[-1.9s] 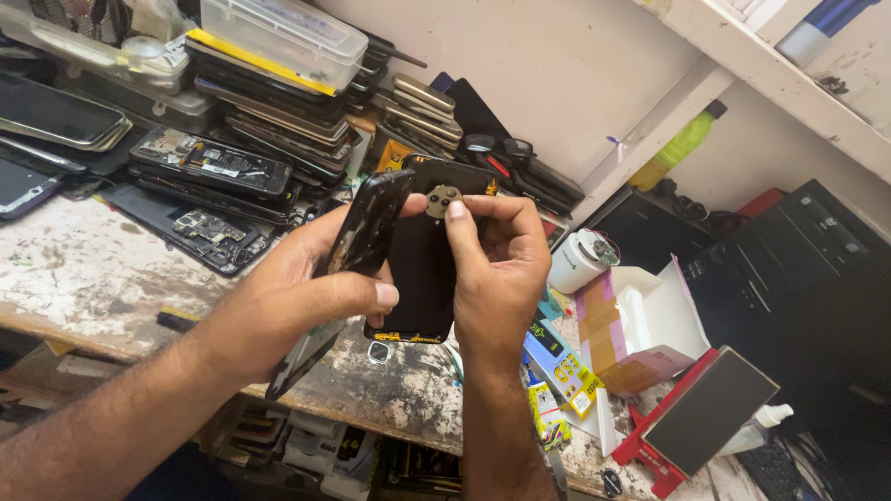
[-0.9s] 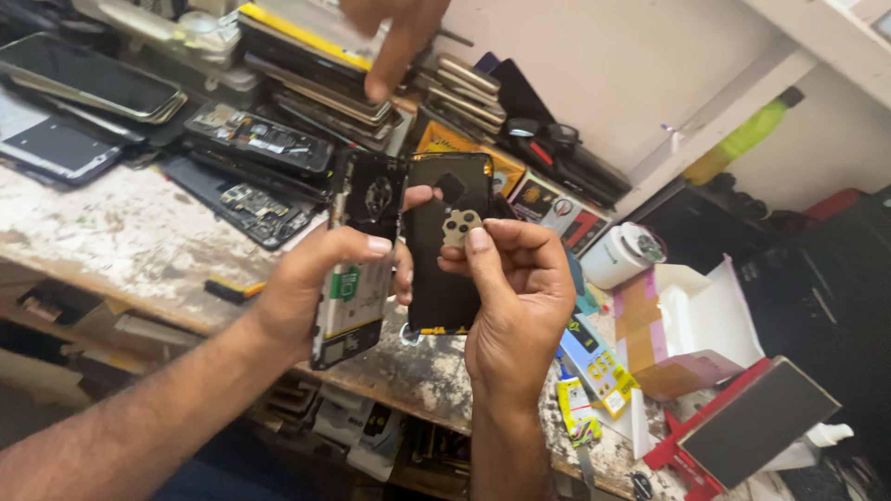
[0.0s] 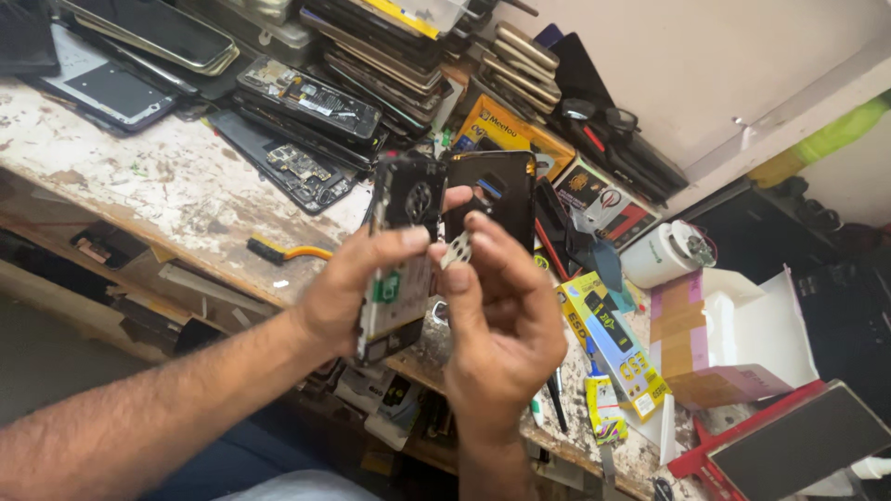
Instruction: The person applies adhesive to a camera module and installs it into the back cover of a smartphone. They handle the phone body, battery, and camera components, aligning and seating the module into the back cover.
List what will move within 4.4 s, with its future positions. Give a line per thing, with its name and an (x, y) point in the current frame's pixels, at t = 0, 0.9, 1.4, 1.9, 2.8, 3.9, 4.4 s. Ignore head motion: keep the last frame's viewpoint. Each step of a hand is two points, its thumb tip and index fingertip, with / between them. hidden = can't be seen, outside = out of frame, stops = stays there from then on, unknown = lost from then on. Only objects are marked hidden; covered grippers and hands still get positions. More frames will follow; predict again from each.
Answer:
opened phone body with exposed battery: (400, 257) (398, 285) (391, 291) (395, 286) (407, 281) (408, 275) (409, 270)
black phone back cover: (490, 209) (487, 284) (480, 289) (479, 290) (495, 293) (507, 271) (496, 278)
small black camera lens module with beige backing: (458, 250) (431, 251) (419, 255) (428, 254) (449, 267) (438, 237) (443, 233)
left hand: (411, 237)/(461, 199) (366, 214)/(441, 243) (367, 229)/(431, 250) (367, 219)/(438, 238) (375, 210)/(445, 231) (382, 204)/(449, 220) (382, 197)/(453, 216)
right hand: (455, 270)/(483, 240) (415, 276)/(486, 230) (403, 275)/(467, 226) (405, 275)/(472, 230) (431, 283)/(514, 244) (427, 260)/(455, 213) (437, 262)/(493, 211)

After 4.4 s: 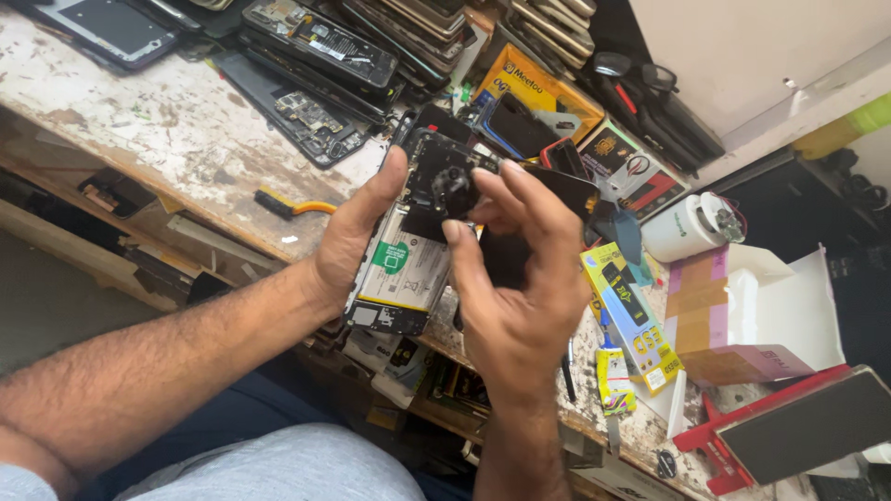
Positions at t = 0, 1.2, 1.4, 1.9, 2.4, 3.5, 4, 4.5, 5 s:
opened phone body with exposed battery: (418, 237) (405, 190) (425, 182) (440, 181) (450, 175) (449, 188) (458, 182) (463, 185) (465, 188)
black phone back cover: (515, 250) (489, 199) (521, 201) (535, 180) (551, 186) (545, 197) (548, 195) (551, 197) (554, 202)
small black camera lens module with beige backing: (458, 196) (499, 187) (498, 148) (500, 141) (531, 154) (501, 149) (506, 143) (515, 147) (520, 153)
left hand: (390, 152)/(470, 178) (381, 108)/(481, 157) (404, 94)/(494, 142) (415, 97)/(492, 126) (420, 88)/(526, 140) (426, 97)/(499, 128) (430, 94)/(512, 126) (435, 96)/(516, 127) (438, 100)/(518, 135)
right hand: (450, 229)/(519, 173) (484, 216)/(541, 175) (477, 175)/(544, 121) (478, 160)/(525, 115) (510, 173)/(560, 130) (487, 181)/(559, 109) (492, 178)/(575, 108) (501, 180)/(578, 112) (508, 184)/(583, 114)

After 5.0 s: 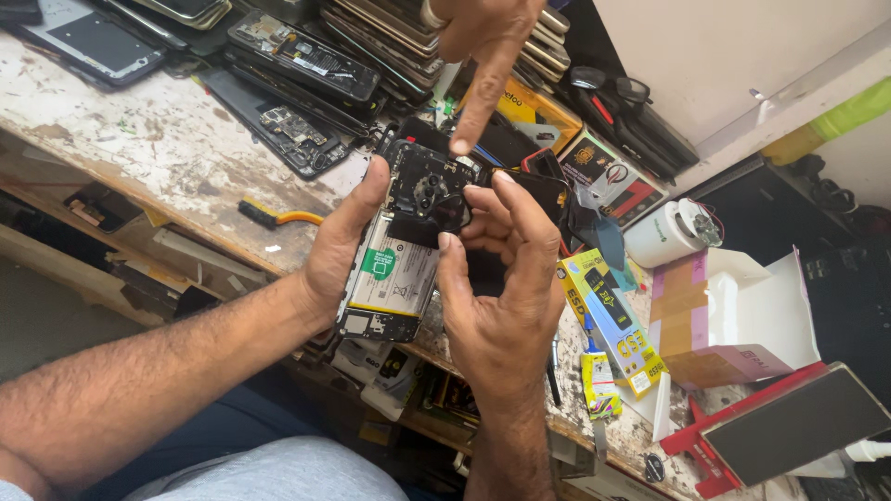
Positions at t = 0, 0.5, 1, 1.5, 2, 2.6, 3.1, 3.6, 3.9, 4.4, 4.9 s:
opened phone body with exposed battery: (404, 244) (403, 236) (402, 238) (400, 233) (398, 228) (379, 216) (368, 208) (325, 199) (247, 215) (258, 175) (253, 136)
black phone back cover: (494, 256) (503, 252) (507, 253) (507, 249) (500, 241) (478, 235) (468, 227) (433, 213) (353, 215) (355, 179) (353, 145)
small black camera lens module with beige backing: (451, 213) (477, 215) (483, 218) (484, 214) (474, 207) (546, 218) (557, 234) (603, 263) (580, 306) hidden hidden
left hand: (371, 158)/(457, 188) (366, 155)/(463, 193) (361, 142)/(476, 186) (364, 140)/(473, 183) (358, 129)/(465, 164) (334, 122)/(453, 170) (323, 116)/(436, 156) (256, 105)/(382, 138) (211, 168)/(316, 178) (182, 107)/(302, 134) (172, 68)/(295, 103)
right hand: (444, 241)/(508, 177) (468, 241)/(533, 187) (474, 245)/(545, 191) (474, 242)/(544, 188) (464, 236)/(533, 176) (556, 250)/(577, 187) (566, 263)/(589, 210) (614, 298)/(634, 250) (584, 326)/(607, 293) (509, 263)/(511, 261) (403, 214)/(425, 195)

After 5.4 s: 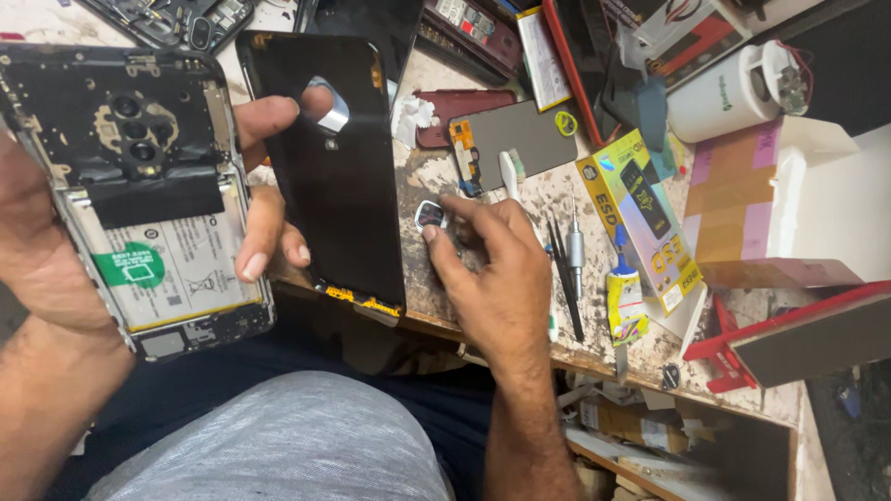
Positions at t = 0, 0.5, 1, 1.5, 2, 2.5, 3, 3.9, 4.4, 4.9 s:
opened phone body with exposed battery: (146, 205) (157, 124) (135, 87) (144, 81) (130, 92) (307, 207) (260, 44) (248, 93) (259, 62) (249, 87)
black phone back cover: (336, 174) (342, 110) (342, 77) (343, 73) (367, 66) (504, 171) outside outside outside outside
silver-rimmed square camera bezel: (430, 216) (439, 213) (434, 201) (437, 208) (460, 179) (503, 153) (344, 12) (348, 16) (349, 9) (351, 23)
left hand: outside/(208, 123) (2, 54)/(223, 58) outside/(185, 4) outside outside (129, 31)/(450, 64) outside outside outside outside
right hand: (432, 237)/(447, 204) (438, 190)/(456, 154) (443, 171)/(456, 127) (446, 181)/(462, 147) (512, 166)/(525, 127) (625, 219)/(655, 166) unknown

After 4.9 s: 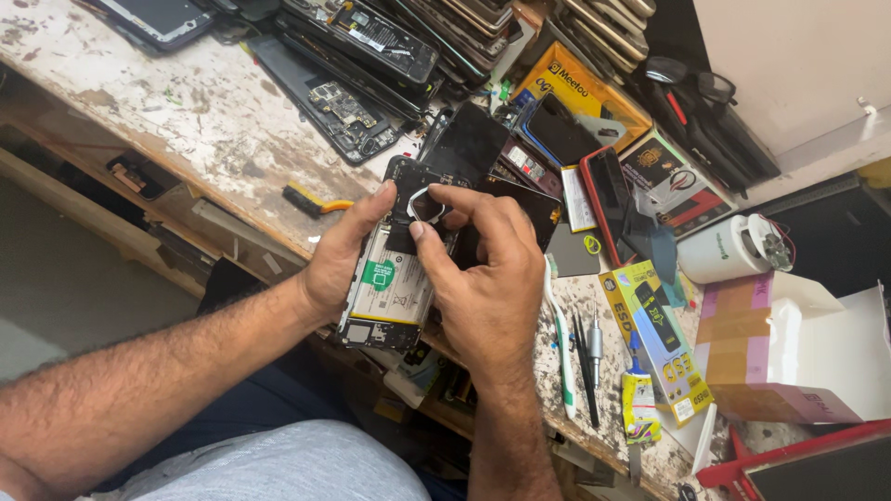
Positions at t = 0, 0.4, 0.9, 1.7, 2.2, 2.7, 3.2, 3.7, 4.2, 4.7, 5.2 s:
opened phone body with exposed battery: (398, 256) (394, 256) (381, 259) (386, 250) (371, 259) (381, 265) (381, 265) (368, 269) (365, 270) (371, 259) (387, 236)
black phone back cover: (504, 230) (500, 234) (489, 239) (481, 262) (469, 266) (477, 269) (479, 270) (468, 272) (462, 273) (461, 264) (474, 242)
small black camera lens module with beige backing: hidden hidden hidden (582, 304) (553, 306) (556, 310) (560, 318) (553, 315) (542, 317) (537, 312) (544, 295)
silver-rimmed square camera bezel: (426, 205) (418, 205) (401, 209) (406, 200) (388, 208) (398, 214) (399, 213) (387, 215) (385, 217) (388, 211) (406, 188)
left hand: (385, 184)/(440, 207) (380, 187)/(437, 209) (367, 188)/(421, 209) (360, 169)/(471, 210) (345, 188)/(442, 233) (358, 194)/(445, 211) (358, 195)/(443, 206) (336, 194)/(428, 212) (326, 187)/(421, 217) (337, 180)/(423, 210) (375, 163)/(433, 186)
right hand: (418, 232)/(437, 190) (417, 227)/(429, 192) (392, 230)/(412, 185) (577, 308)/(586, 280) (548, 314)/(557, 288) (551, 324)/(574, 299) (553, 325)/(578, 302) (558, 330)/(569, 303) (539, 334)/(562, 311) (536, 328)/(555, 307) (543, 312)/(564, 292)

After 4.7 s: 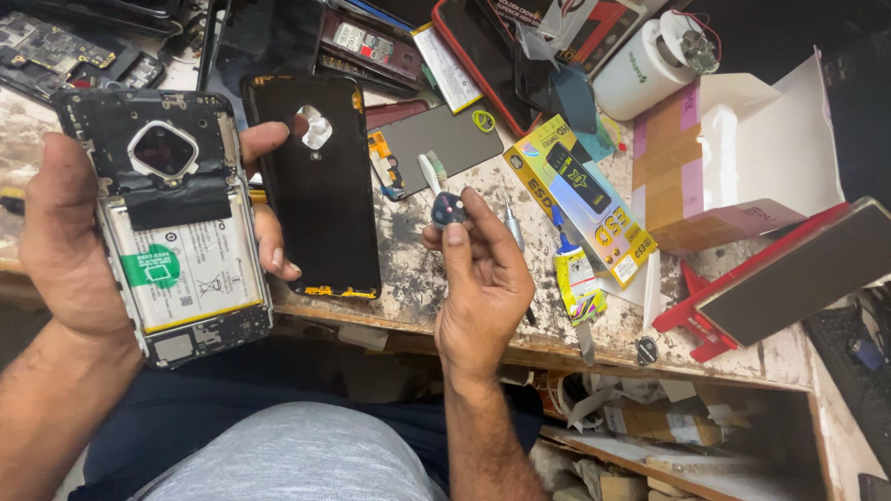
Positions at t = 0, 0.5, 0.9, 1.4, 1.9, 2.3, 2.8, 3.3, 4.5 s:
opened phone body with exposed battery: (175, 227) (187, 186) (246, 173) (237, 212) (231, 220) (208, 212) (202, 202) (206, 204) (184, 225)
black phone back cover: (317, 186) (323, 166) (364, 175) (404, 209) (387, 210) (367, 195) (361, 187) (360, 189) (358, 216)
small black camera lens module with beige backing: (448, 210) (449, 186) (432, 178) (439, 196) (412, 203) (422, 199) (423, 191) (427, 194) (415, 208)
silver-rimmed square camera bezel: (163, 150) (180, 108) (250, 94) (254, 130) (253, 146) (222, 133) (213, 120) (217, 124) (208, 142)
left hand: (25, 132)/(229, 131) (66, 81)/(242, 91) (174, 54)/(340, 107) (192, 84)/(326, 142) (190, 115)/(311, 139) (149, 97)/(287, 128) (138, 87)/(273, 111) (143, 87)/(281, 116) (142, 110)/(277, 156)
right hand: (452, 230)/(468, 195) (454, 207)/(472, 174) (437, 199)/(455, 161) (443, 214)/(459, 178) (419, 222)/(434, 184) (425, 222)/(451, 183) (430, 210)/(453, 176) (434, 213)/(455, 179) (421, 230)/(440, 194)

